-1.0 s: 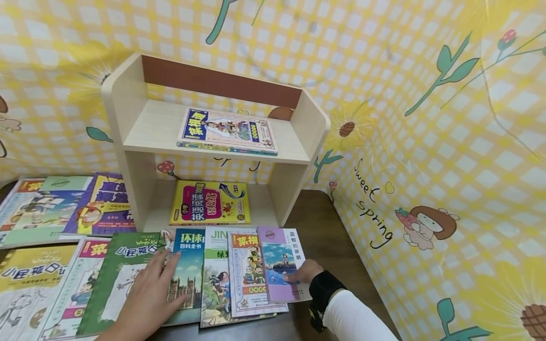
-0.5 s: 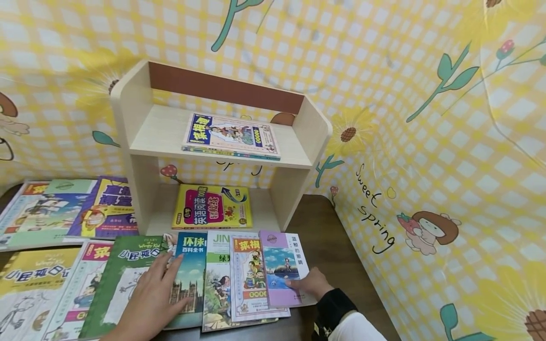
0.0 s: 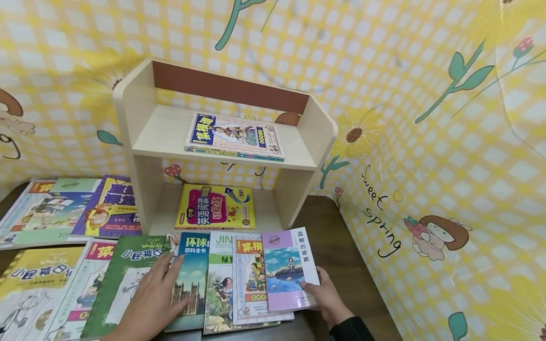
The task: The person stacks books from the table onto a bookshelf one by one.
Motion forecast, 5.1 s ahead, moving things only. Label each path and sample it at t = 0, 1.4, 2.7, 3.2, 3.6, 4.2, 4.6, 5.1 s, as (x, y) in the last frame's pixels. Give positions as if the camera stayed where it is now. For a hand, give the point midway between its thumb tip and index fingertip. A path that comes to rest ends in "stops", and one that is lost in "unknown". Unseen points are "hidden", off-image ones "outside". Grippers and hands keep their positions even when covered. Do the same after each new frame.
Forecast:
purple book with blue sea cover: (290, 269) (233, 291) (228, 254) (223, 233) (225, 210) (231, 158) (233, 154) (235, 145)
left hand: (183, 278) (194, 279) (181, 258) (172, 244) (172, 221) (182, 161) (192, 151) (197, 140)
right hand: (298, 274) (250, 280) (273, 227) (267, 233) (267, 218) (269, 168) (268, 161) (266, 155)

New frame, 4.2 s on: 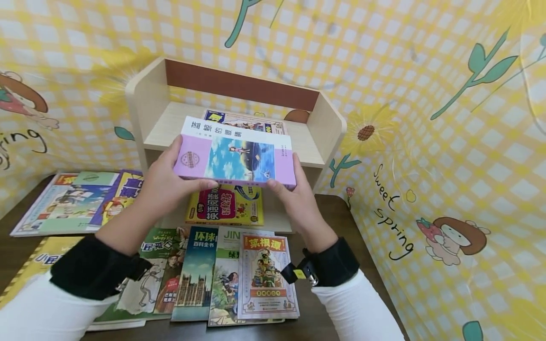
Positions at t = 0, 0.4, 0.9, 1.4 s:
purple book with blue sea cover: (236, 153) (239, 149) (241, 141) hidden
left hand: (189, 156) (199, 147) (204, 136) unknown
right hand: (274, 164) (274, 157) (273, 151) unknown

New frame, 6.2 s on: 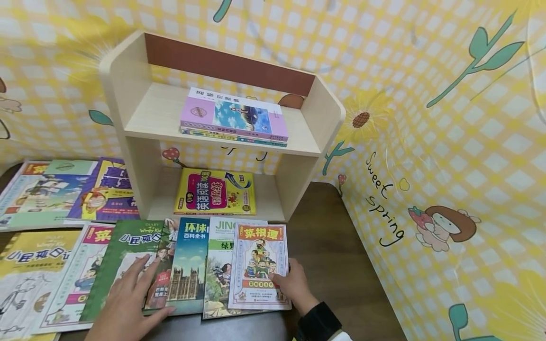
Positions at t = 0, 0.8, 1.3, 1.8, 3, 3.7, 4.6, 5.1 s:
pale cartoon book with red title banner: (260, 265) (266, 264) (246, 270) (227, 294) (223, 290) (212, 261) (208, 224) (214, 223)
left hand: (164, 283) (174, 274) (178, 272) (180, 278) (176, 283) (167, 266) (167, 234) (177, 230)
right hand: (267, 266) (282, 250) (262, 252) (243, 265) (236, 261) (250, 230) (235, 229) (240, 229)

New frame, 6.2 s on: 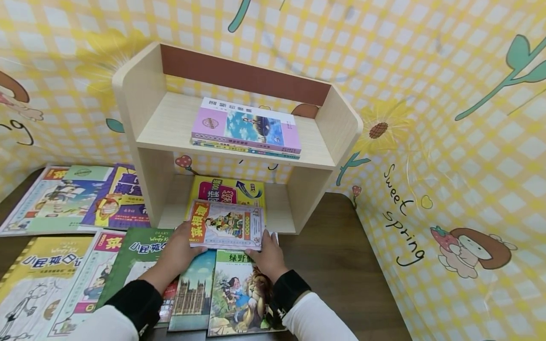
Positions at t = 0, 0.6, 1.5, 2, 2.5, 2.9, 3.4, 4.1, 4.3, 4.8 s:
pale cartoon book with red title banner: (226, 225) (227, 213) (227, 202) stops
left hand: (192, 232) (189, 223) (190, 210) (191, 210) (191, 211) (189, 226) (208, 258) (224, 265) stops
right hand: (246, 237) (248, 227) (245, 216) (245, 214) (248, 213) (266, 222) (271, 261) (272, 292) (273, 296) (283, 290)

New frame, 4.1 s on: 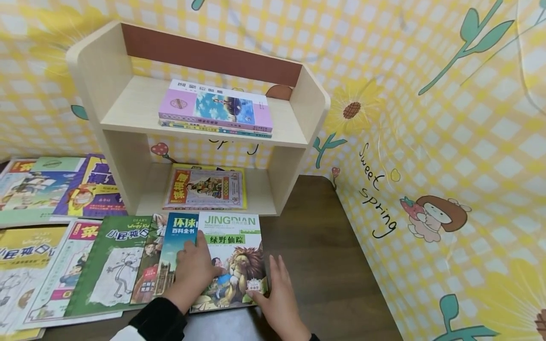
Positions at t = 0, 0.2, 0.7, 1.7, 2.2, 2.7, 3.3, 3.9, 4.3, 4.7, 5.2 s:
green and white JINGDIAN book with lion: (229, 260) (229, 260) (232, 257) (218, 253) (213, 252) (224, 251) (223, 262) (224, 269) (224, 270) (217, 260) (209, 227)
left hand: (204, 249) (203, 250) (202, 253) (190, 247) (182, 250) (175, 255) (156, 238) (164, 256) (163, 259) (156, 251) (154, 236)
right hand: (252, 271) (253, 275) (262, 269) (239, 254) (237, 252) (246, 246) (248, 254) (248, 250) (247, 245) (251, 226) (253, 212)

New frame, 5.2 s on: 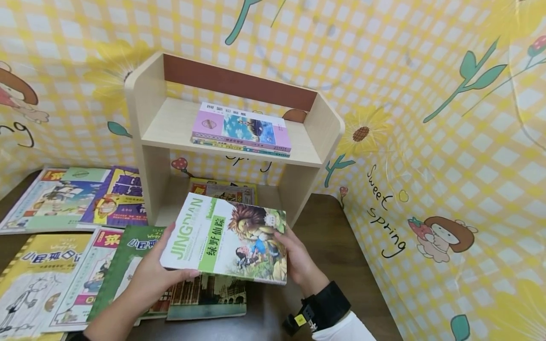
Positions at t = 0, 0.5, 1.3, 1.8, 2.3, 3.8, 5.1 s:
green and white JINGDIAN book with lion: (226, 238) (224, 227) (220, 219) (221, 212) (222, 202) (223, 197) (221, 197)
left hand: (178, 244) (176, 238) (191, 225) (194, 221) (195, 212) (193, 205) (188, 260)
right hand: (269, 224) (261, 235) (250, 230) (244, 222) (242, 216) (243, 210) (256, 261)

